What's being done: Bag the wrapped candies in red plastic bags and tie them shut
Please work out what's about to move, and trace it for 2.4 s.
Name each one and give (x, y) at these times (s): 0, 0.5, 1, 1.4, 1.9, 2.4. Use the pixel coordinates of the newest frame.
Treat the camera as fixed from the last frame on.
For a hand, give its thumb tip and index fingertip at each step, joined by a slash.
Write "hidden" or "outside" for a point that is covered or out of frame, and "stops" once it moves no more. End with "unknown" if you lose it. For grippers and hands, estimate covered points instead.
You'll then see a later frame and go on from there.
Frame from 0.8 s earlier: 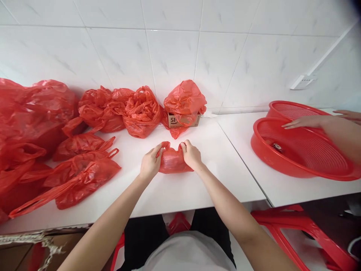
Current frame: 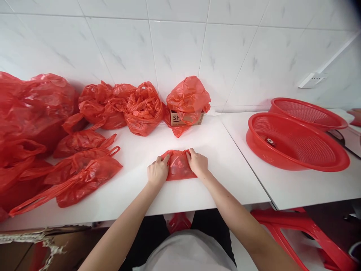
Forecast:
red plastic bag: (178, 165) (176, 167) (172, 165) (172, 176) (171, 170) (176, 177)
left hand: (166, 163)/(169, 154) (160, 153)/(163, 158) (142, 151)/(155, 155) (174, 154)/(175, 158) (172, 158)/(172, 159) (170, 164)/(171, 158)
right hand: (188, 153)/(189, 155) (189, 152)/(193, 158) (191, 143)/(193, 149) (169, 144)/(170, 146) (183, 167)/(183, 165) (177, 162)/(174, 155)

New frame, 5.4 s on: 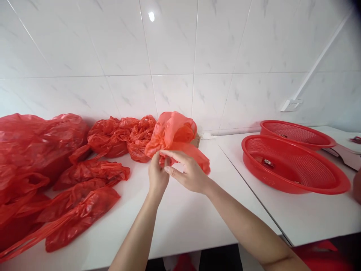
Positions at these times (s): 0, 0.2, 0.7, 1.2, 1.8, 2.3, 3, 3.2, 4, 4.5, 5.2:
red plastic bag: (195, 158) (211, 184) (274, 208) (290, 217) (214, 229) (219, 234) (189, 192) (200, 200) (191, 201) (185, 187) (184, 217)
red plastic bag: (172, 132) (175, 160) (181, 165) (191, 126) (179, 134) stops
right hand: (168, 165)/(162, 150) (179, 167)/(176, 160) (224, 189)/(225, 180) (236, 200)/(232, 195) (212, 210)/(207, 204) (212, 213)/(213, 195) (224, 190)/(215, 180) (191, 207)/(180, 205) (196, 198)/(185, 185) (211, 190)/(203, 185) (243, 174)/(240, 163)

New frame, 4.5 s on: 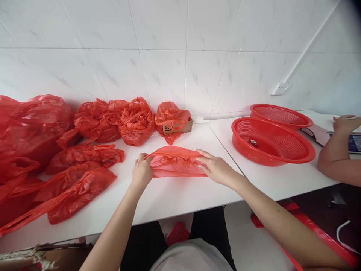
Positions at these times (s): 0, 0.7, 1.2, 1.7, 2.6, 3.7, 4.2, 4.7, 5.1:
red plastic bag: (178, 163) (176, 185) (186, 180) (179, 183) (176, 185) (170, 186) (171, 185) (168, 184) (168, 182)
red plastic colander basket: (272, 142) (272, 139) (250, 151) (235, 153) stops
red and gold wrapped candy: hidden hidden hidden (210, 149) (216, 137) (180, 182) stops
dark red wrapped candy: hidden hidden hidden hidden hidden hidden hidden (205, 151) (180, 157)
left hand: (147, 167)/(155, 158) (144, 180)/(148, 168) (161, 185)/(164, 168) (155, 187)/(158, 172) (152, 189)/(155, 173) (142, 192)/(133, 174) (151, 212)/(151, 193) (149, 200)/(144, 178) (151, 199)/(140, 174)
right hand: (201, 165)/(194, 162) (230, 150)/(228, 141) (215, 154)/(216, 147) (217, 155)/(211, 144) (219, 136)/(215, 135) (213, 155)/(207, 147) (209, 142)/(206, 141) (201, 152)/(202, 149) (177, 160)/(176, 157)

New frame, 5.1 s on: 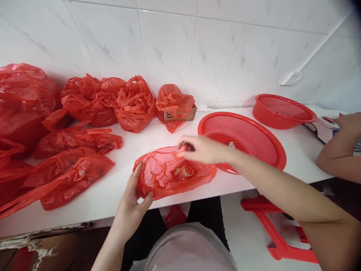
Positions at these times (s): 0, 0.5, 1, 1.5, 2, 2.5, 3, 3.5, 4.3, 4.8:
red plastic colander basket: (242, 143) (242, 143) (242, 143) (242, 143) (242, 143) (242, 143) (242, 143) (242, 143) (242, 143) (243, 117)
dark red wrapped candy: (187, 147) (168, 176) (168, 176) (168, 176) (168, 176) (168, 176) (168, 176) (168, 176) hidden hidden
dark red wrapped candy: hidden hidden (213, 147) (174, 165) (160, 184) stops
dark red wrapped candy: (231, 145) (231, 145) (231, 145) (231, 145) (219, 146) (204, 147) (160, 168) stops
red wrapped candy: (234, 166) (234, 166) (234, 166) (234, 166) (234, 166) (234, 166) (231, 165) (211, 148) (168, 178) (168, 178)
left hand: (153, 189)/(142, 163) (147, 199)/(136, 172) (152, 197)/(141, 171) (154, 192)/(140, 166) (151, 195)/(137, 169) (154, 193)/(139, 167) (153, 193)/(140, 168) (154, 193)/(140, 168) (154, 183)/(142, 164) (143, 182)/(131, 165)
right hand: (183, 150)/(181, 146) (178, 142)/(175, 140) (211, 157)/(206, 151) (190, 145)/(182, 134) unknown

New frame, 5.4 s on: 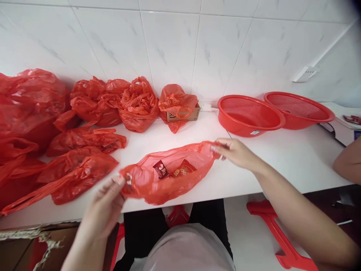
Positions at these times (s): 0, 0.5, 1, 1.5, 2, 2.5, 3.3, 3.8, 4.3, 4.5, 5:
red plastic bag: (169, 173) (172, 122) (181, 155) (165, 167) (168, 171) (177, 168) (173, 171) (177, 169) (175, 168) (167, 171) (166, 168)
left hand: (125, 175)/(125, 178) (125, 94)/(123, 62) (139, 104)/(137, 114) (186, 146)/(186, 136) (173, 132)/(175, 141) (163, 144)/(175, 138) (166, 150)/(172, 148) (160, 152)/(162, 158) (157, 151)/(158, 157) (149, 153)/(150, 161) (150, 155)/(151, 160)
right hand: (211, 146)/(214, 153) (233, 85)/(232, 91) (224, 95)/(224, 95) (167, 122)/(166, 119) (181, 155)/(183, 151) (175, 138)/(165, 134) (196, 139)/(194, 137) (200, 139)/(197, 137) (192, 144)/(191, 144) (193, 146)/(194, 149) (177, 160)/(178, 162)

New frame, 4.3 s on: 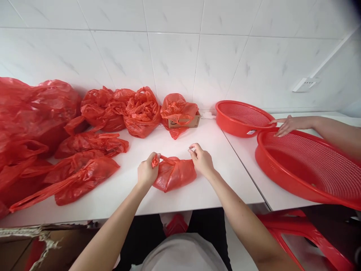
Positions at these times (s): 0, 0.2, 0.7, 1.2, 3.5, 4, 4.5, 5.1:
red plastic bag: (174, 173) (166, 176) (166, 174) (167, 175) hidden (69, 164) stops
red plastic bag: (178, 109) (178, 109) (178, 109) (178, 109) (178, 109) (178, 109) (177, 103) (185, 132)
left hand: (157, 156)/(158, 162) (149, 157)/(150, 166) (150, 160)/(151, 165) (153, 163)/(152, 166) unknown
right hand: (192, 151)/(190, 150) (192, 152)/(193, 156) (176, 166)/(177, 168) (175, 165)/(176, 167) (186, 159)/(189, 161) (185, 144)/(184, 146) (185, 105)/(184, 100) (208, 111)/(204, 94)

